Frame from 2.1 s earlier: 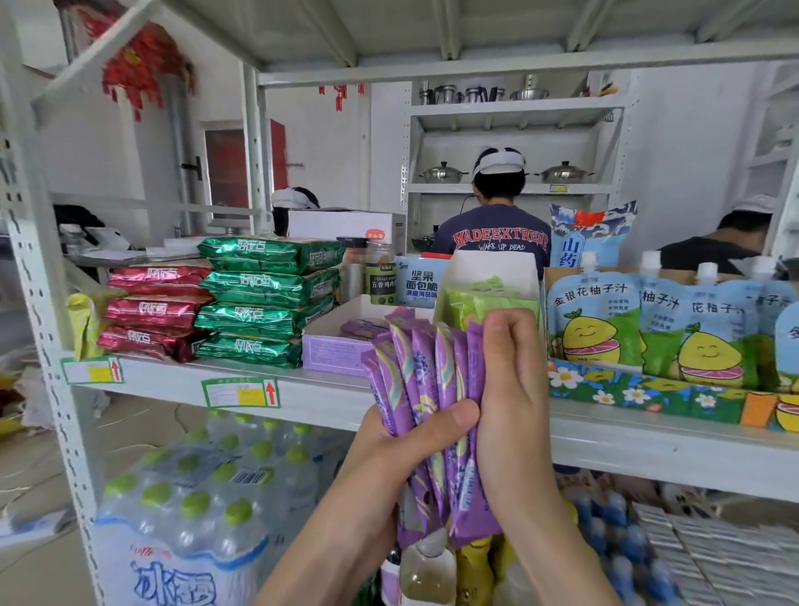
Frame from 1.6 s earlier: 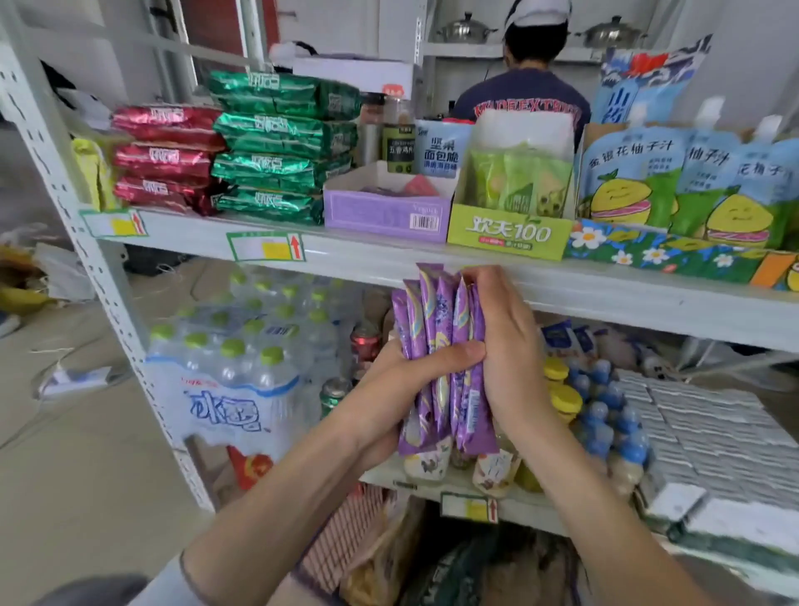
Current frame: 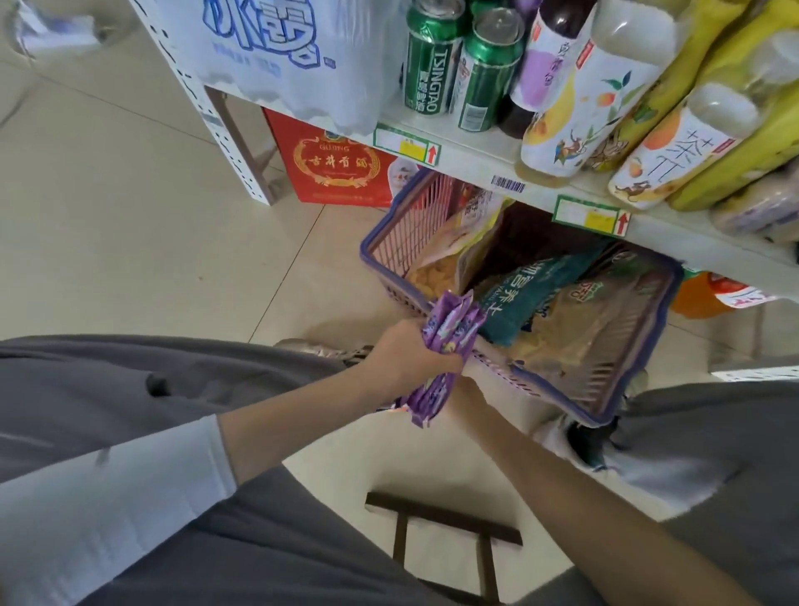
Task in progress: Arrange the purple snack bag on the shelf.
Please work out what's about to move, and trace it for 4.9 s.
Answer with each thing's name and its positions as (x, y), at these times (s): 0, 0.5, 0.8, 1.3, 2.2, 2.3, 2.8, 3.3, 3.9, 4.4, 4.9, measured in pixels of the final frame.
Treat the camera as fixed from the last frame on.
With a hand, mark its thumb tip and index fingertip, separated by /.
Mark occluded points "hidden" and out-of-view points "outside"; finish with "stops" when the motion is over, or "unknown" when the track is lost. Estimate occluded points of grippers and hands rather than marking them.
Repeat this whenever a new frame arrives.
bunch of purple snack bags: (443, 354) (430, 321) (453, 247) outside hidden hidden hidden hidden hidden hidden hidden
single purple snack bag: hidden (425, 409) (426, 387) (678, 128) hidden hidden hidden hidden hidden hidden hidden
left hand: (460, 365)/(449, 356) (447, 330)/(434, 325) (483, 263)/(459, 255) outside unknown

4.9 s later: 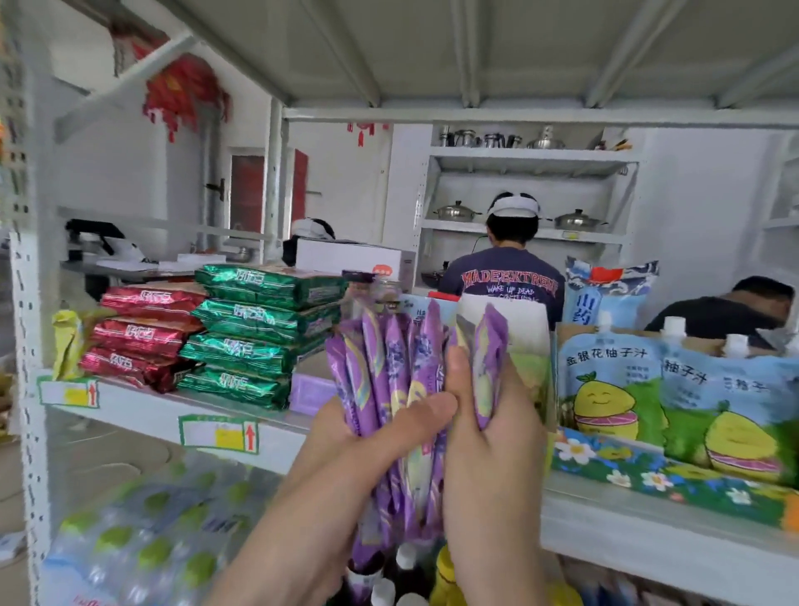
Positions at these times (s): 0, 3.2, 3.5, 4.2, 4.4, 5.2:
bunch of purple snack bags: (397, 419) hidden (229, 361) (236, 362) (237, 361) (339, 233)
small pink packet: hidden hidden (375, 299) (372, 305) (385, 309) (414, 362)
right hand: (459, 355)/(442, 352) (388, 359)/(399, 363) (390, 305)/(390, 310) (388, 352)/(379, 286) (387, 315)/(391, 326) (470, 373)/(455, 370)

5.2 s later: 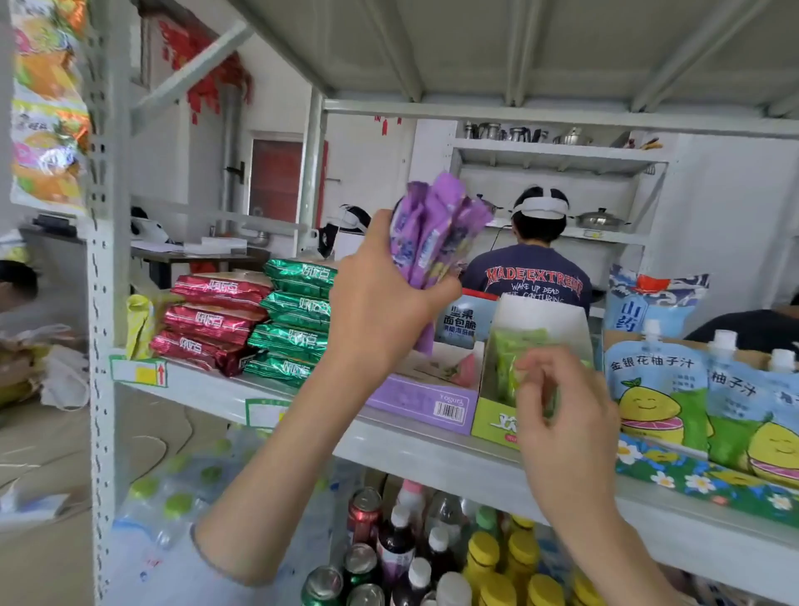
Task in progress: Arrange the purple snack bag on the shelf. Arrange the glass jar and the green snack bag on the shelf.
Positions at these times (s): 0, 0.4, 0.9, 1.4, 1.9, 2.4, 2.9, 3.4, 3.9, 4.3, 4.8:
bunch of purple snack bags: (431, 244) (453, 359) (454, 374) (425, 361) (427, 370) (413, 368) (420, 370) stops
glass jar with green label: (423, 300) (423, 300) (423, 300) (423, 300) (416, 303) (418, 307) (453, 255) (542, 389) (571, 373) (582, 421) (580, 438)
left hand: (455, 278)/(421, 243) (431, 372)/(455, 326) (480, 354)/(471, 348) (430, 377)/(435, 374) (433, 386)/(436, 376) (433, 395)/(441, 378) (358, 320)/(378, 303) (547, 417)/(530, 371) (633, 426)/(542, 351) (556, 369)/(559, 379) (581, 384)/(605, 427)
right hand: (533, 375)/(517, 371) (566, 315)/(559, 302) (487, 332)/(468, 341) (452, 366)/(452, 368) (428, 308)/(437, 309) (408, 298)/(426, 288) (462, 218)/(471, 211) (596, 378)/(580, 323) (618, 395)/(605, 338) (641, 393)/(590, 381) (633, 386)/(584, 414)

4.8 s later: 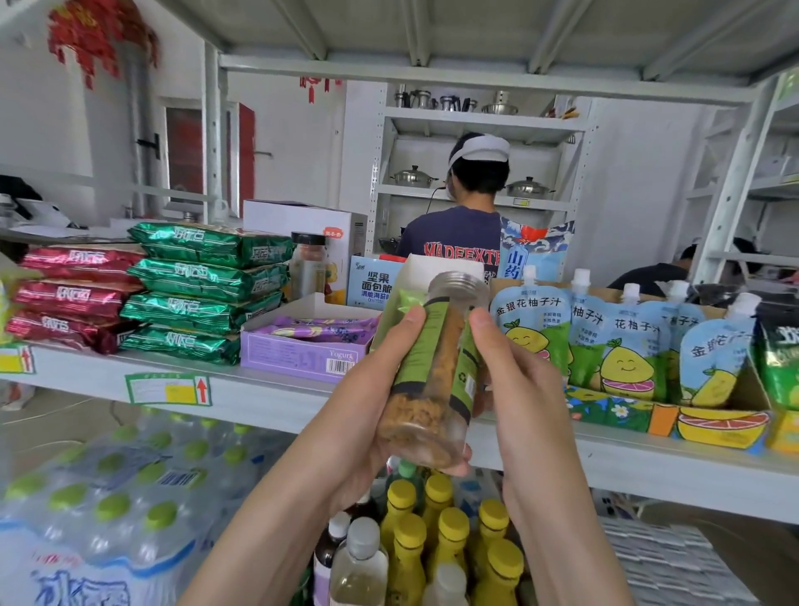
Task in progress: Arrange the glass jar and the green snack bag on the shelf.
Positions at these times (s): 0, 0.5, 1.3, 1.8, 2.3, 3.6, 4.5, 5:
glass jar with green label: (437, 369) (445, 378) outside outside outside hidden hidden hidden
glass jar with black lid: (307, 265) (307, 265) (307, 265) (307, 265) (307, 265) (307, 265) (308, 246) (319, 248)
left hand: (428, 317)/(463, 358) (433, 337)/(440, 354) outside outside outside (298, 315)/(321, 343) (206, 261)/(227, 267) (194, 261)/(208, 263)
right hand: (475, 314)/(444, 348) (475, 345)/(452, 336) outside outside outside (334, 342)/(332, 394) (316, 259)/(313, 243) (309, 245)/(333, 229)

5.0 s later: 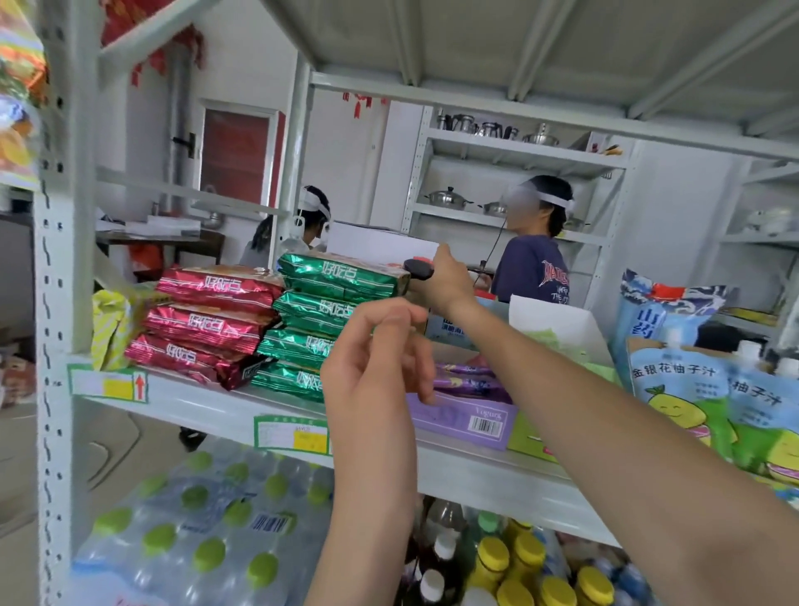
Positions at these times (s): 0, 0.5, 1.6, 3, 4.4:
glass jar with black lid: (418, 282) (489, 251) (688, 424) (706, 417) (736, 488)
left hand: (397, 319)/(424, 325) (381, 325)/(402, 332) (621, 440)/(584, 422) (622, 474)/(605, 356) (580, 534)/(547, 413)
right hand: (409, 279)/(433, 264) (515, 204)/(550, 217) (703, 394)/(684, 380) (719, 435)/(699, 405) outside/(765, 374)

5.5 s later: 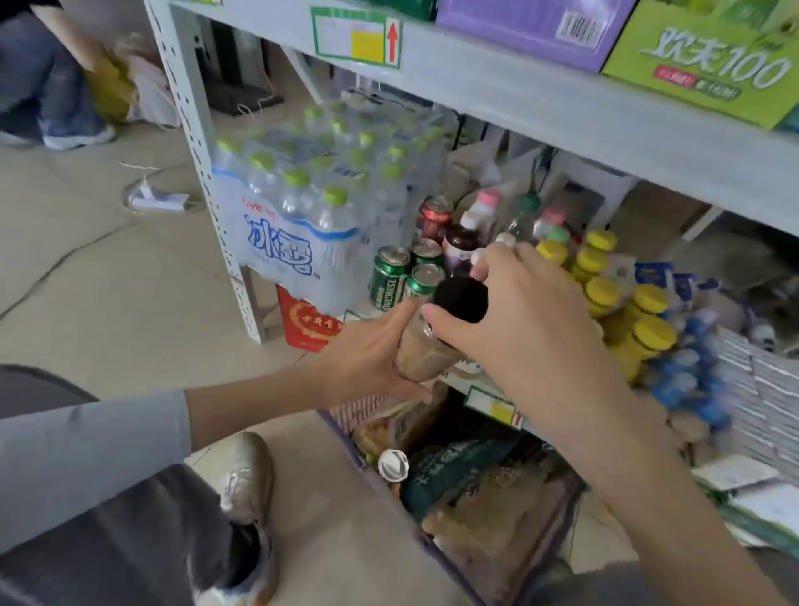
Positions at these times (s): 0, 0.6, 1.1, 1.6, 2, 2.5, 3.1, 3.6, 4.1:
glass jar with black lid: (439, 330) (383, 389) (347, 414) (347, 414) hidden hidden hidden hidden hidden
left hand: (432, 398)/(422, 312) (316, 336)/(318, 336) (350, 308)/(322, 324) (393, 287)/(375, 290) (445, 124)/(395, 178) outside outside outside outside
right hand: (419, 295)/(475, 262) (372, 386)/(397, 366) (383, 367)/(388, 375) (393, 309)/(400, 326) (460, 162)/(454, 192) outside outside outside outside

